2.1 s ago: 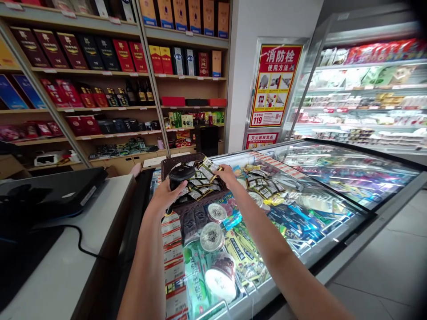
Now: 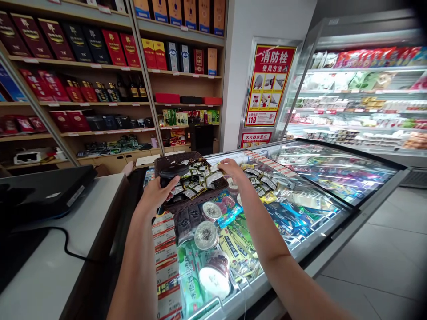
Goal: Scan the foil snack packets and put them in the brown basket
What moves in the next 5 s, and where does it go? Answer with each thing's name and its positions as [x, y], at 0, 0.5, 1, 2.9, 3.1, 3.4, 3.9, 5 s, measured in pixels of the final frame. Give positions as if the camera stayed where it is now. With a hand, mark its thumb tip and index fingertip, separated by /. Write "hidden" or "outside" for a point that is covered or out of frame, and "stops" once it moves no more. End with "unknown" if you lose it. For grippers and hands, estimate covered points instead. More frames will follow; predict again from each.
black handheld barcode scanner: [171, 173] [203, 176] [198, 174] [209, 176] [202, 171] [181, 171] [170, 172] [197, 172]
gold-edged foil snack packet: [213, 175] [226, 171] [244, 161] hidden hidden hidden hidden hidden
gold-edged foil snack packet: hidden hidden hidden [228, 171] [237, 169] [250, 166] hidden hidden
left hand: [182, 177]/[174, 187] [210, 183]/[201, 191] [207, 181]/[197, 188] [218, 182]/[208, 189] [211, 180]/[201, 187] [190, 176]/[182, 182] [181, 176]/[172, 184] [206, 179]/[196, 187]
right hand: [217, 168]/[219, 167] [229, 164]/[229, 163] [251, 163]/[249, 157] [234, 162]/[235, 163] unknown

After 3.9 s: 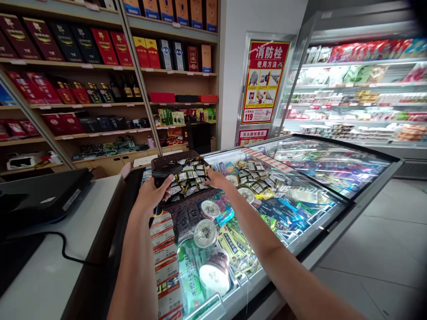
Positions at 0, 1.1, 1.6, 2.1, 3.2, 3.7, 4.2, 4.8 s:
black handheld barcode scanner: [165, 172] [193, 171] [199, 172] [160, 169] [186, 173] [197, 170] [163, 170] [161, 172]
gold-edged foil snack packet: hidden hidden hidden hidden hidden [209, 161] [235, 169] hidden
left hand: [177, 176]/[168, 184] [202, 178]/[193, 187] [208, 179]/[198, 187] [172, 175]/[164, 180] [194, 179]/[187, 187] [204, 178]/[195, 187] [174, 175]/[167, 183] [171, 176]/[165, 185]
right hand: [203, 184]/[207, 176] [216, 157]/[221, 160] [220, 156]/[221, 161] [234, 163]/[235, 160] unknown

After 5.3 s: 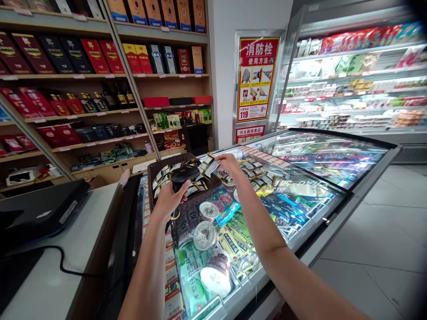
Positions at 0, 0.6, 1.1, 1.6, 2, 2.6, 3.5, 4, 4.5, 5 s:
black handheld barcode scanner: [183, 175] [188, 175] [169, 175] [145, 179] [146, 179] [180, 176] [182, 175] [144, 178] [139, 180] [167, 176]
gold-edged foil snack packet: hidden hidden hidden [169, 198] [177, 197] [205, 167] [231, 162] hidden hidden hidden
gold-edged foil snack packet: hidden hidden hidden hidden hidden hidden hidden hidden [165, 189] [206, 169]
left hand: [192, 180]/[186, 189] [196, 181]/[189, 191] [179, 179]/[172, 188] [155, 181]/[152, 191] [155, 182]/[153, 191] [189, 181]/[183, 189] [190, 181]/[184, 189] [156, 180]/[150, 191] [148, 182]/[147, 194] [177, 180]/[171, 189]
right hand: [217, 162]/[214, 161] [219, 161]/[215, 159] [237, 162]/[235, 159] [175, 188]/[174, 192] [181, 190]/[181, 192] [211, 165]/[211, 160] [238, 162]/[235, 158] [217, 165]/[217, 162] [169, 185]/[172, 189] [208, 162]/[211, 164]

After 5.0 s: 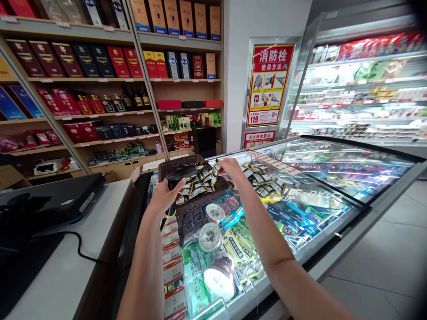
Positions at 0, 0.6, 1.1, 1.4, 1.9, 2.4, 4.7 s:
black handheld barcode scanner: [179, 174] [197, 175] [189, 174] [164, 176] [149, 179] [169, 174] [142, 179]
gold-edged foil snack packet: [215, 170] [216, 168] [255, 164] hidden hidden hidden hidden
gold-edged foil snack packet: hidden hidden hidden hidden [184, 172] [210, 168] hidden
left hand: [189, 179]/[182, 187] [205, 182]/[197, 192] [197, 181]/[190, 189] [174, 182]/[167, 188] [161, 182]/[156, 191] [179, 178]/[173, 187] [153, 182]/[151, 192]
right hand: [217, 163]/[221, 166] [218, 164]/[223, 165] [259, 159]/[263, 161] unknown

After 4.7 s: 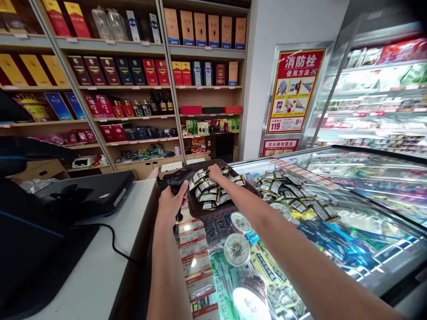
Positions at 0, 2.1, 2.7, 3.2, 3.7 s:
black handheld barcode scanner: [179, 178] [212, 175] [176, 180] [188, 178] [191, 176]
gold-edged foil snack packet: hidden hidden [201, 175] [206, 176] [216, 172]
left hand: [190, 181]/[184, 191] [223, 183]/[211, 191] [187, 183]/[181, 194] [199, 182]/[191, 192] [203, 180]/[193, 190]
right hand: [209, 174]/[207, 171] [290, 171]/[290, 168] [203, 178]/[207, 179] [208, 175]/[211, 177] [218, 177]/[218, 180]

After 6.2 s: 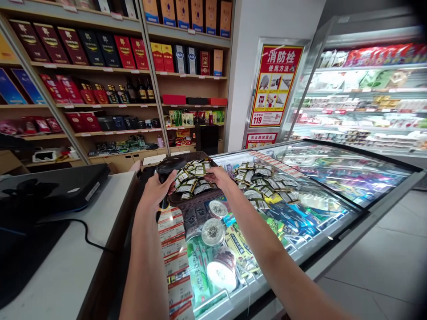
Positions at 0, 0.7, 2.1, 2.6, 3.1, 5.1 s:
black handheld barcode scanner: [169, 167] [202, 166] [152, 168] [177, 168] [213, 166] [153, 170]
gold-edged foil snack packet: [207, 170] [223, 161] hidden hidden hidden hidden
gold-edged foil snack packet: hidden hidden [183, 177] [209, 174] [230, 166] hidden
left hand: [180, 170]/[173, 181] [212, 172]/[202, 181] [163, 172]/[158, 183] [186, 172]/[180, 181] [221, 177]/[211, 183] [163, 174]/[158, 184]
right hand: [205, 170]/[208, 168] [221, 169]/[226, 162] [185, 176]/[191, 175] [213, 167]/[214, 170] [236, 160]/[238, 163] unknown

